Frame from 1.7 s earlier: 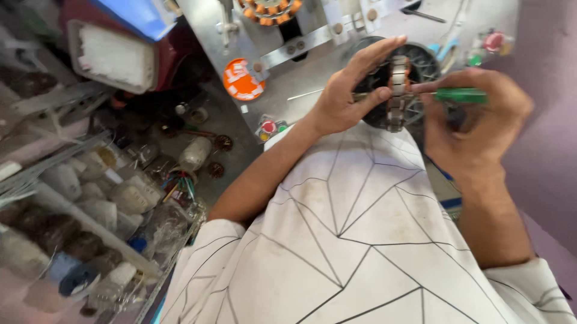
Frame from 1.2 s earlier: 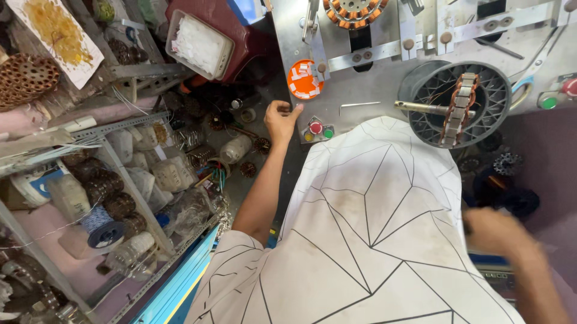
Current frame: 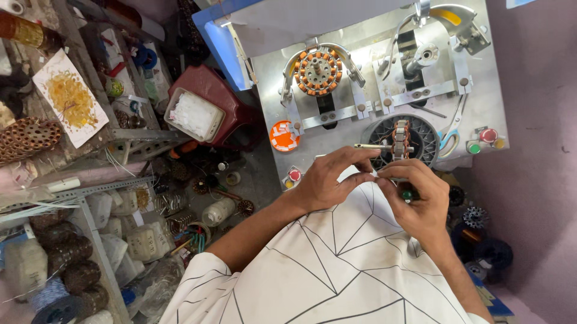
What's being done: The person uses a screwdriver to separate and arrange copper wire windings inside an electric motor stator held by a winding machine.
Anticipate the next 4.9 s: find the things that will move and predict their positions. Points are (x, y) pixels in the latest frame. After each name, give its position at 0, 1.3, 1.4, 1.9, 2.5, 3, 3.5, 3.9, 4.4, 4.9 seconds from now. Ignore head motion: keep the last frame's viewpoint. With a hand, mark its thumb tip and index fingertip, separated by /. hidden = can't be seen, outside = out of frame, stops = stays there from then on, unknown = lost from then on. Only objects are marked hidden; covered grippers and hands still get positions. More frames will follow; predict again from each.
copper-wound stator with steel shaft: (400, 142) (395, 161) (394, 162) (393, 165) (393, 169) (393, 153) (400, 147) (403, 148) (400, 153) (408, 153)
green-handled screwdriver: (408, 193) (422, 180) (420, 181) (427, 164) (436, 155) (455, 162) (450, 169) (446, 170) (435, 168) (458, 158)
small white insulation paper piece: (375, 175) (403, 156) (401, 156) hidden hidden hidden hidden hidden hidden hidden
left hand: (371, 180)/(377, 155) (390, 160)/(402, 141) (389, 160)/(402, 142) (389, 159)/(400, 143) (386, 171)/(401, 147) (393, 186)/(403, 118) (397, 167)/(411, 115) (397, 147)/(415, 126) (398, 151)/(416, 134) (403, 146)/(417, 128)
right hand: (379, 179)/(385, 172) (404, 160)/(410, 156) (403, 161)/(408, 157) (403, 164)/(409, 157) (402, 165)/(407, 156) (455, 156)/(484, 132) (431, 162)/(487, 169) (428, 161)/(471, 176) (422, 158)/(452, 174) (443, 149)/(491, 147)

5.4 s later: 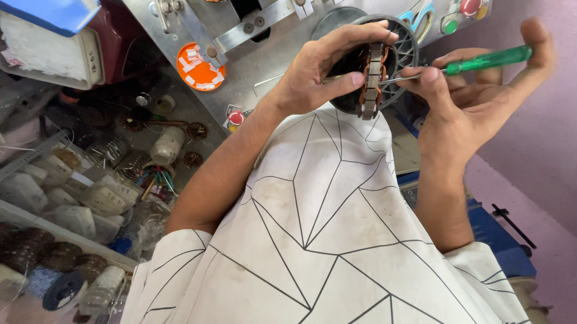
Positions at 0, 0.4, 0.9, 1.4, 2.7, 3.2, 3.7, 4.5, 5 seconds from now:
copper-wound stator with steel shaft: (372, 80) (371, 85) (372, 90) (373, 89) (367, 88) (375, 75) (375, 78) (385, 70) (386, 72)
green-handled screwdriver: (454, 68) (443, 69) (447, 65) (452, 73) (388, 156) (357, 146) (370, 149) (359, 145) (354, 139)
left hand: (363, 81)/(377, 35) (364, 88)/(379, 48) (367, 92)/(378, 65) (366, 93)/(378, 55) (363, 98)/(380, 59) (362, 88)/(383, 63) (363, 77)/(379, 60) stops
right hand: (427, 80)/(526, 40) (426, 68)/(509, 28) (424, 72)/(536, 24) (424, 81)/(541, 46) (370, 122)/(389, 145) (348, 123)/(349, 134) (357, 128)/(365, 139) (354, 132)/(353, 138) (350, 127)/(346, 132)

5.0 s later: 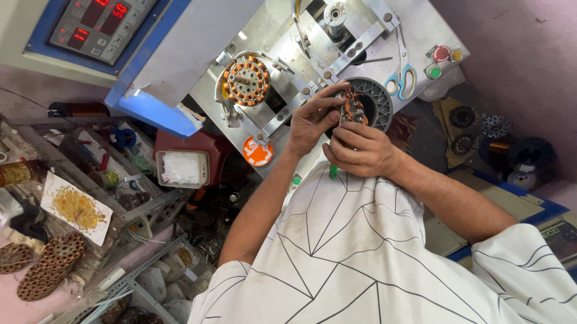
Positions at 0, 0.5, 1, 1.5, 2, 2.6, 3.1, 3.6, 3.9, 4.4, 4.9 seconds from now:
copper-wound stator with steel shaft: (352, 108) (353, 107) (359, 114) (359, 117) (364, 118) (358, 114) (346, 122) (348, 126) (343, 125) (339, 128) (340, 130)
green-handled screwdriver: (336, 153) (364, 157) (390, 87) (392, 91) (384, 91) (370, 118) (400, 102) (390, 108) (380, 107) (360, 96) (366, 105)
left hand: (338, 116)/(342, 101) (345, 120)/(345, 106) (349, 123)/(345, 115) (351, 124)/(345, 117) (353, 126)/(346, 119) (351, 131)/(350, 115) (343, 133)/(341, 122) (346, 138)/(340, 128) (343, 137)/(331, 128) (340, 139)/(336, 127) (340, 141)/(336, 136)
right hand: (333, 147)/(326, 147) (349, 147)/(348, 141) (373, 98)/(418, 53) (379, 99)/(427, 60) (375, 95)/(409, 60) (356, 120)/(390, 97) (382, 106)/(451, 71) (376, 112)/(433, 78) (372, 113)/(422, 88) (355, 107)/(380, 65) (356, 114)/(385, 83)

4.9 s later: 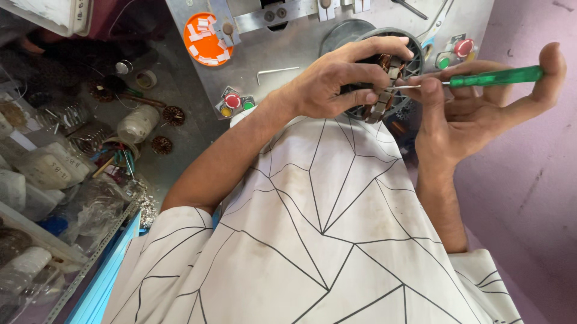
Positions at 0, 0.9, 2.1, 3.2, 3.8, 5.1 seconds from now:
green-handled screwdriver: (462, 81) (479, 93) (436, 85) (446, 79) (447, 110) (457, 87)
left hand: (378, 103)/(374, 94) (389, 90)/(401, 56) (375, 80)/(372, 47) (379, 88)/(399, 74) (383, 81)/(404, 63) (384, 78)/(403, 59)
right hand: (425, 80)/(534, 71) (454, 97)/(494, 88) (416, 79)/(520, 75) (421, 90)/(525, 75) (430, 93)/(502, 116) (431, 81)/(533, 100)

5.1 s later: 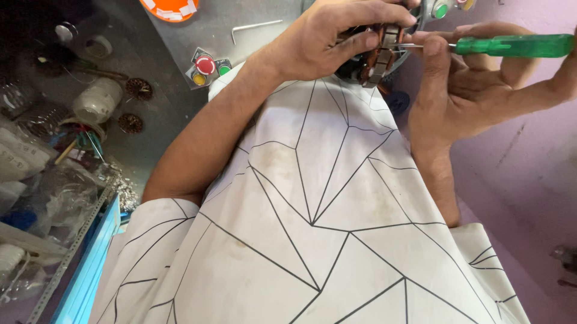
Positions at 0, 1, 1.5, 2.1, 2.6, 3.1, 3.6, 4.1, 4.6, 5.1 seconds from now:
copper-wound stator with steel shaft: (382, 54) (412, 61) (412, 62) (407, 66) (408, 65) (411, 63) (395, 49) (416, 53) (421, 51) (449, 43)
green-handled screwdriver: (471, 46) (489, 47) (486, 42) (493, 49) (499, 33) (470, 74) (503, 70) (485, 33) (438, 73) (464, 92)
left hand: (383, 39)/(405, 14) (401, 55)/(443, 10) (395, 60)/(440, 14) (406, 58)/(434, 18) (409, 53)/(433, 18) (407, 51)/(435, 13) (384, 52)/(402, 15) (380, 63)/(408, 23) (381, 57)/(405, 22) (377, 60)/(405, 14)
right hand: (439, 40)/(567, 59) (463, 35)/outside (458, 36)/(569, 31) (470, 47)/outside (476, 38)/(571, 10) (442, 63)/(561, 65) (470, 63)/outside (447, 38)/outside (414, 62)/(484, 48) (434, 74)/(535, 103)

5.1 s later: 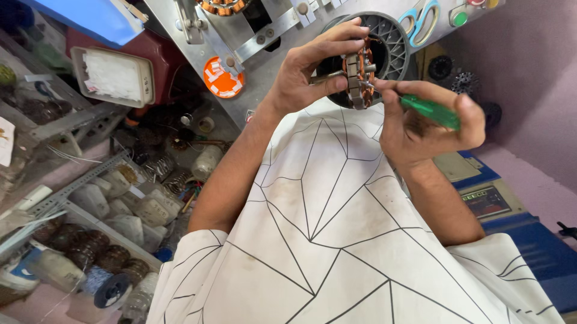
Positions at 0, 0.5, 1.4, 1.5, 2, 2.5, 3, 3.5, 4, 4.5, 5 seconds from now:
copper-wound stator with steel shaft: (359, 75) (368, 76) (361, 86) (361, 86) (361, 86) (361, 86) (361, 86) (361, 86) (348, 73) (348, 84) (347, 91)
green-handled screwdriver: (410, 102) (480, 65) (453, 70) (450, 75) (439, 78) (431, 82) (375, 117) (383, 124) (406, 110) (390, 113) (408, 77)
small white insulation paper piece: hidden hidden hidden hidden (235, 81) (237, 91) (330, 116) (350, 100) (368, 85) stops
left hand: (348, 88)/(360, 50) (317, 74)/(307, 41) (233, 82)/(229, 82) (237, 80)/(231, 81) (244, 82)/(237, 80) (244, 90)/(241, 84) (326, 126)/(320, 111) (341, 116)/(343, 105) (345, 85)/(357, 42) (354, 96)/(365, 62) (355, 93)/(367, 64)
right hand: (390, 90)/(460, 101) (439, 65)/(536, 35) (441, 55)/(454, 31) (435, 59)/(446, 35) (420, 62)/(427, 43) (409, 71)/(415, 47) (335, 120)/(338, 108) (357, 114)/(357, 108) (372, 87)/(380, 86) (368, 90)/(374, 84) (375, 92)/(379, 78)

